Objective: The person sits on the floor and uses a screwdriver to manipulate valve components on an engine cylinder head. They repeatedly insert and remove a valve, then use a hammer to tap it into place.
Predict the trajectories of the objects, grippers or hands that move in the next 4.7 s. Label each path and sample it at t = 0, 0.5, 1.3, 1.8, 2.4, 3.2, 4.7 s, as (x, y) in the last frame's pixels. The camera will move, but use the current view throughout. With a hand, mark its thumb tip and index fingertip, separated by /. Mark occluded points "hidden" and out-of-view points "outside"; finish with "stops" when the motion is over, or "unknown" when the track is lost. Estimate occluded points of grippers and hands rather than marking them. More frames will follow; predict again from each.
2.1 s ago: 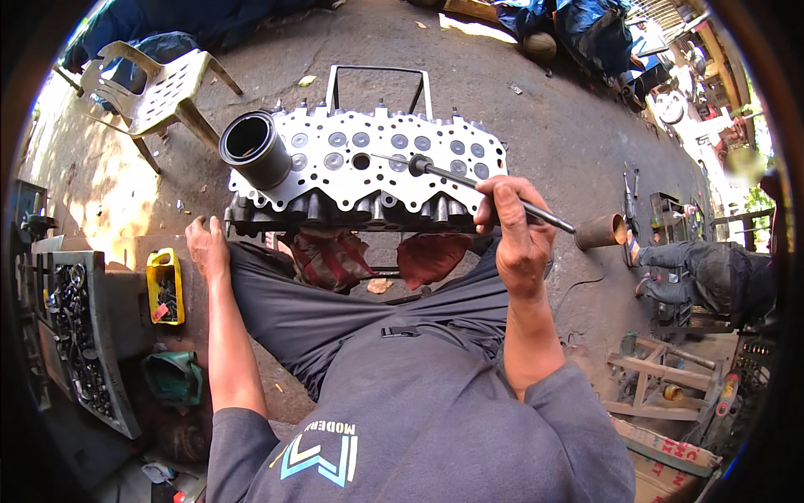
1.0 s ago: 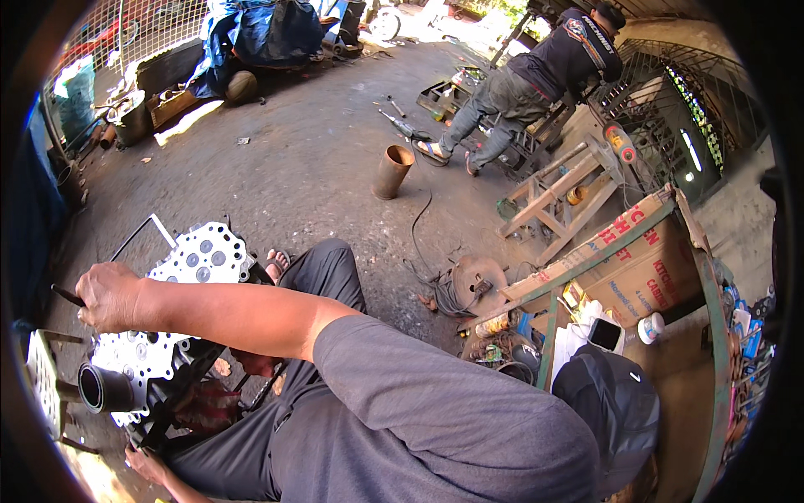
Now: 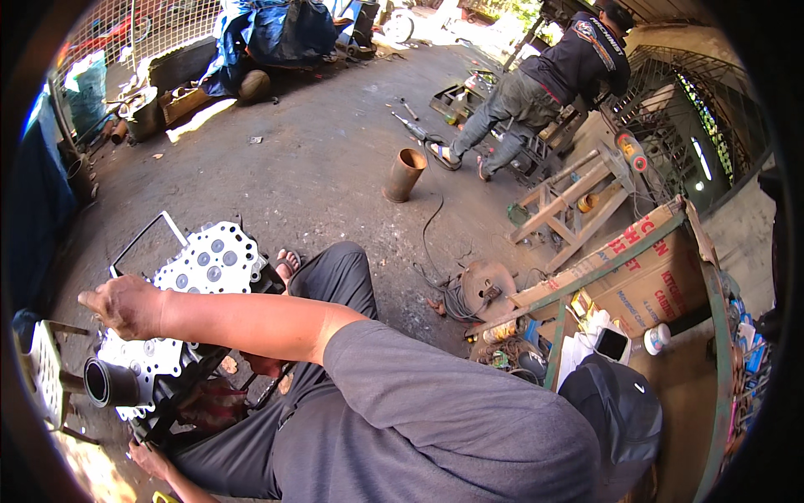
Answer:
black valve lapping stick with suction cup: hidden hidden (107, 286) hidden hidden hidden (99, 304)
right hand: (103, 323)/(97, 307) (108, 321)/(92, 305) (113, 324)/(106, 316) (103, 309)/(87, 299) (99, 310)/(82, 290) (95, 310)/(84, 293) (101, 321)/(95, 299)

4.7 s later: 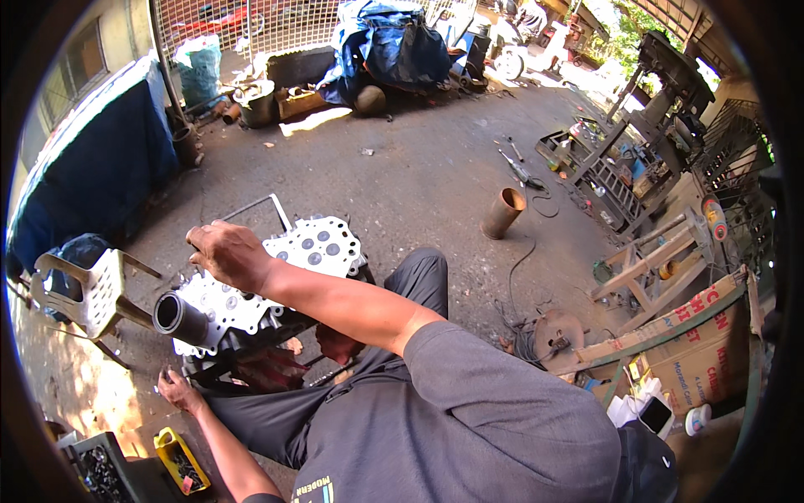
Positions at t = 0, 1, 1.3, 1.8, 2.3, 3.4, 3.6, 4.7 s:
black valve lapping stick with suction cup: (201, 249) (212, 264) (224, 276) (213, 280) (210, 272) (236, 260) (239, 270) (232, 277)
left hand: (168, 371)/(161, 371) (215, 400)/(207, 380) (196, 341)/(191, 313) (122, 253)/(131, 233) (122, 251)/(144, 230) (160, 231)/(178, 220) (161, 251)/(176, 237) (181, 415)/(185, 400)
right hand: (198, 264)/(199, 244) (209, 271)/(222, 267) (224, 287)/(228, 274) (183, 306)/(172, 267) (193, 298)/(179, 260) (206, 243)/(196, 218) (209, 268)/(192, 237) (240, 289)/(250, 286)

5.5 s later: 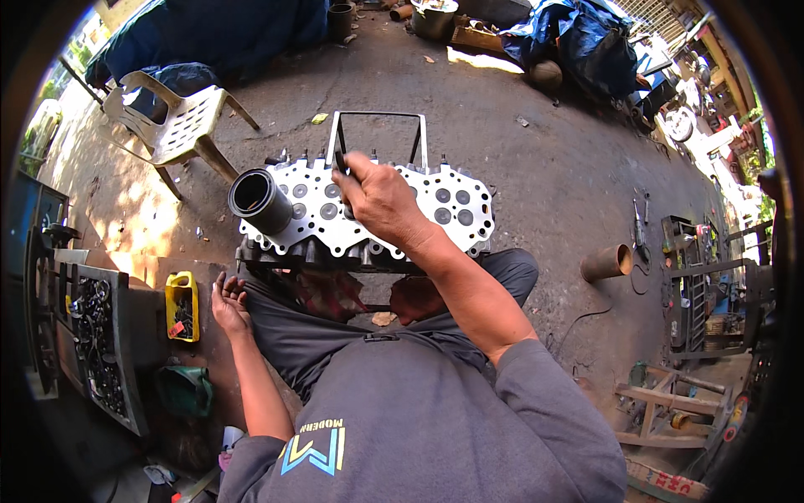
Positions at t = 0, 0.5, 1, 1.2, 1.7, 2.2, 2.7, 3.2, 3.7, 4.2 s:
right hand: (336, 180)/(342, 176) (333, 176)/(356, 185) (339, 164)/(347, 163) (336, 165)/(355, 168) (333, 171)/(345, 168) (333, 179)/(350, 183) (333, 171)/(349, 175) (334, 162)/(346, 161) (335, 174)/(341, 173) (331, 172)/(351, 174)

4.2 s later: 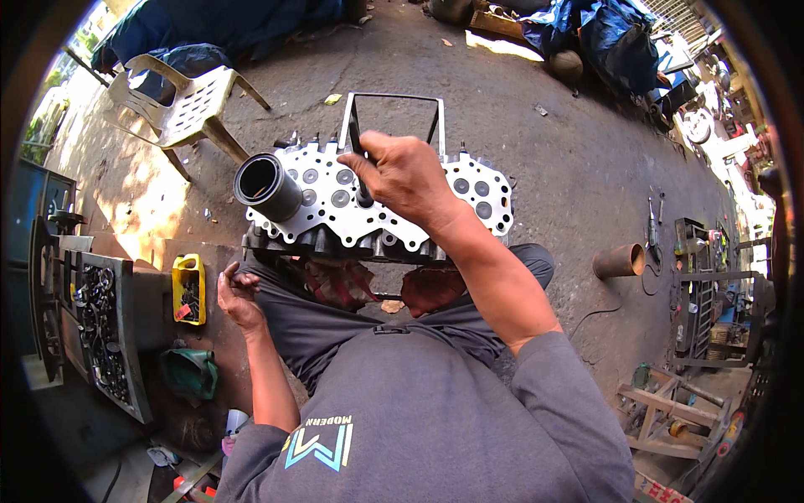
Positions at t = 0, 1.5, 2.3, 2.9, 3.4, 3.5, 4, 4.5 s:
black valve lapping stick with suction cup: (359, 158) (390, 168) (379, 130) (357, 154) (347, 179) (349, 182) (367, 167) (365, 165)
left hand: (218, 275)/(235, 261) (266, 80)/(295, 63) (325, 125)/(353, 108) (255, 79)/(292, 61) (199, 221)/(195, 208) (208, 193)/(201, 191) (253, 185)/(235, 183) (254, 186)/(238, 184)
right hand: (344, 159)/(366, 162) (298, 165)/(317, 88) (358, 100)/(367, 71) (316, 213)/(332, 135) (350, 153)/(347, 140) (359, 136)/(355, 131) (376, 179)/(384, 180) (373, 143)/(383, 151)

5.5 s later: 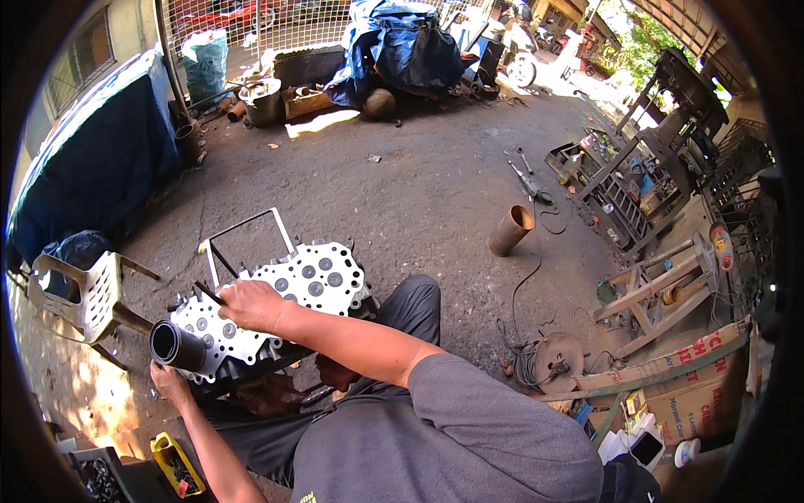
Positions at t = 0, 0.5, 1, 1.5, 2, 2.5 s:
right hand: (218, 315)/(230, 305) (261, 288)/(262, 294) (263, 293)/(266, 294) (263, 291)/(266, 292) (305, 246)/(308, 250) (306, 245)/(309, 250)

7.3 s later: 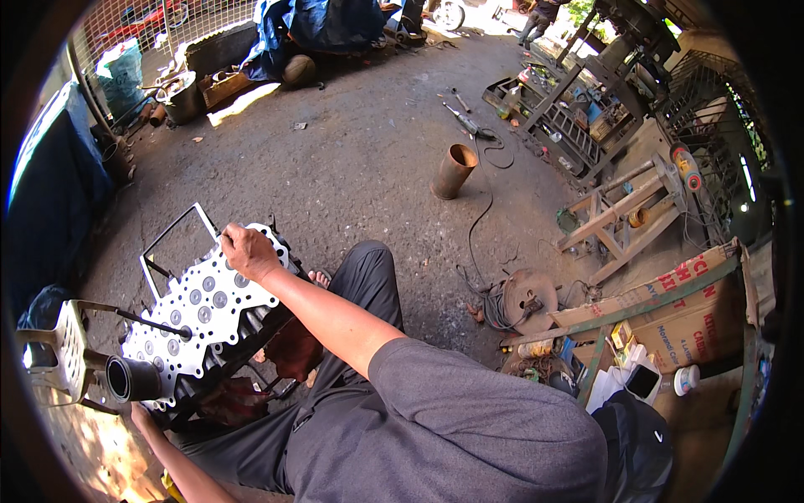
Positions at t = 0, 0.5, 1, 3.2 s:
right hand: (223, 238)/(229, 241) (223, 239)/(229, 240) (156, 266)/(162, 225) (135, 302)/(121, 294)

